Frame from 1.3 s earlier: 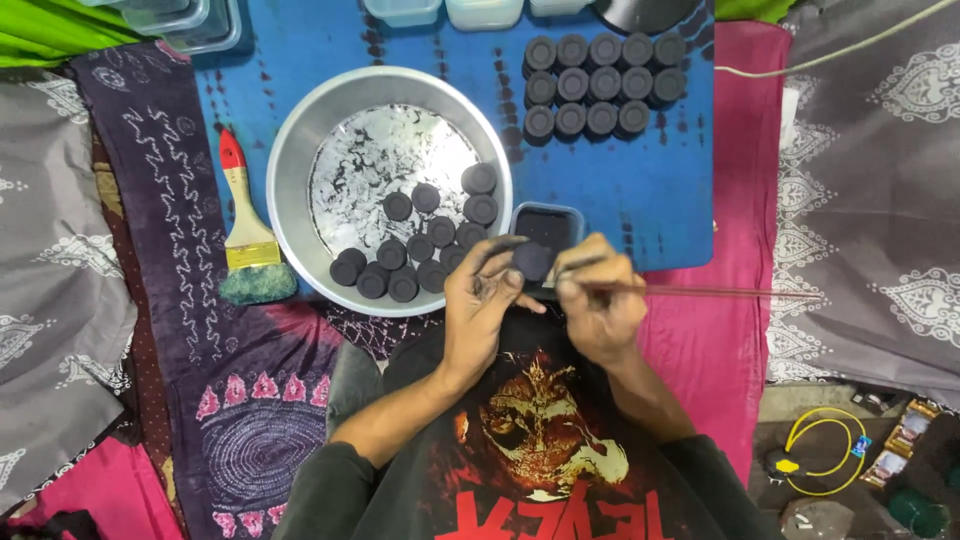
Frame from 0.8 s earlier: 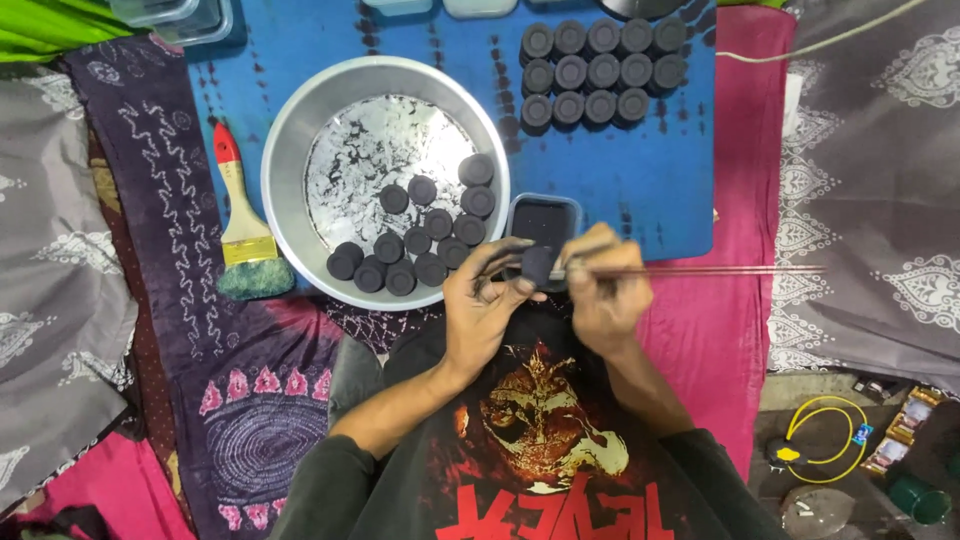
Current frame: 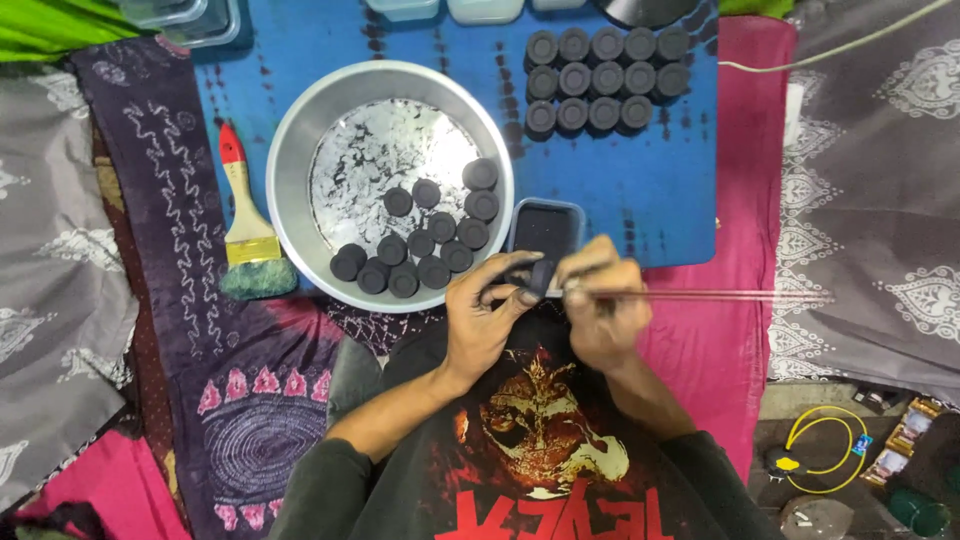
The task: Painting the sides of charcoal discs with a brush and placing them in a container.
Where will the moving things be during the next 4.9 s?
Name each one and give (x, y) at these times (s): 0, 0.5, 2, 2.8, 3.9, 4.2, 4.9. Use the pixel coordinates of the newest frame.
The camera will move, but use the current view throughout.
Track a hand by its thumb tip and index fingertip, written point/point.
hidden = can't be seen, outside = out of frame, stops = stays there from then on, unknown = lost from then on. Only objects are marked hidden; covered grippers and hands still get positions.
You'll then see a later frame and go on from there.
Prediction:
thin dark red paintbrush: (686, 294) (690, 273) (690, 318) (683, 316) (716, 306) (707, 294) (694, 257)
black charcoal disc: (542, 276) (540, 277) (531, 294) (532, 291) (536, 288) (538, 285) (544, 268)
left hand: (545, 290)/(537, 258) (545, 290)/(540, 257) (540, 308)/(528, 309) (537, 307)/(514, 299) (528, 303)/(520, 271) (534, 301)/(526, 265) (540, 278)/(545, 259)
right hand: (573, 283)/(578, 292) (581, 256)/(588, 273) (554, 314)/(559, 316) (556, 285)/(564, 294) (577, 321)/(589, 316) (571, 304)/(586, 304) (580, 247)/(589, 257)

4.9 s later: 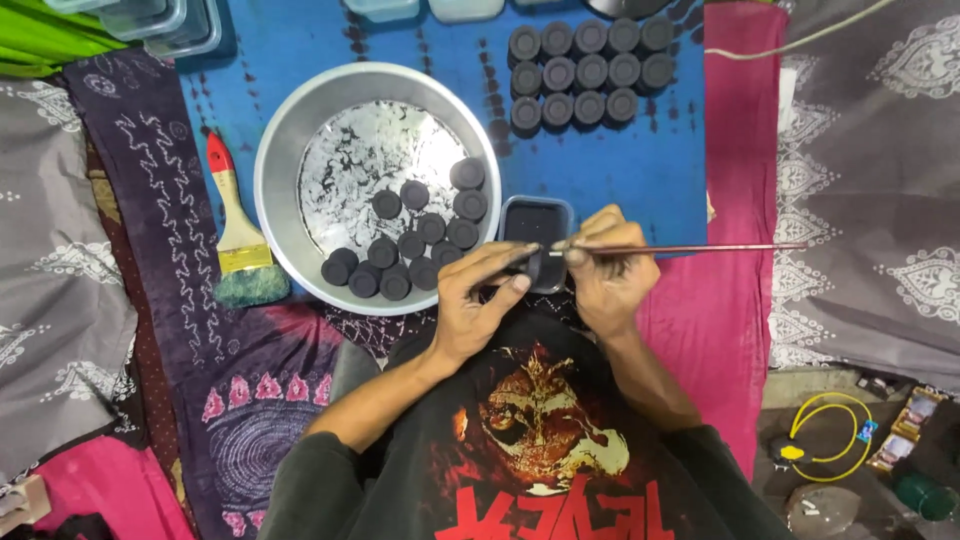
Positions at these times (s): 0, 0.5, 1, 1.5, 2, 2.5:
thin dark red paintbrush: (674, 249) (683, 262) (629, 226) (636, 158) (636, 158) hidden
black charcoal disc: (533, 264) (522, 245) (537, 218) (592, 236) (624, 213) (655, 107)
left hand: (529, 274)/(534, 254) (520, 251)/(512, 220) (546, 229)/(536, 193) (598, 249)/(592, 194) (626, 221)/(652, 181) (620, 213)/(630, 148)
right hand: (568, 242)/(578, 251) (583, 246)/(586, 248) (615, 259)/(641, 273) (600, 232)/(593, 220) (628, 222)/(632, 194) (661, 114)/(669, 115)

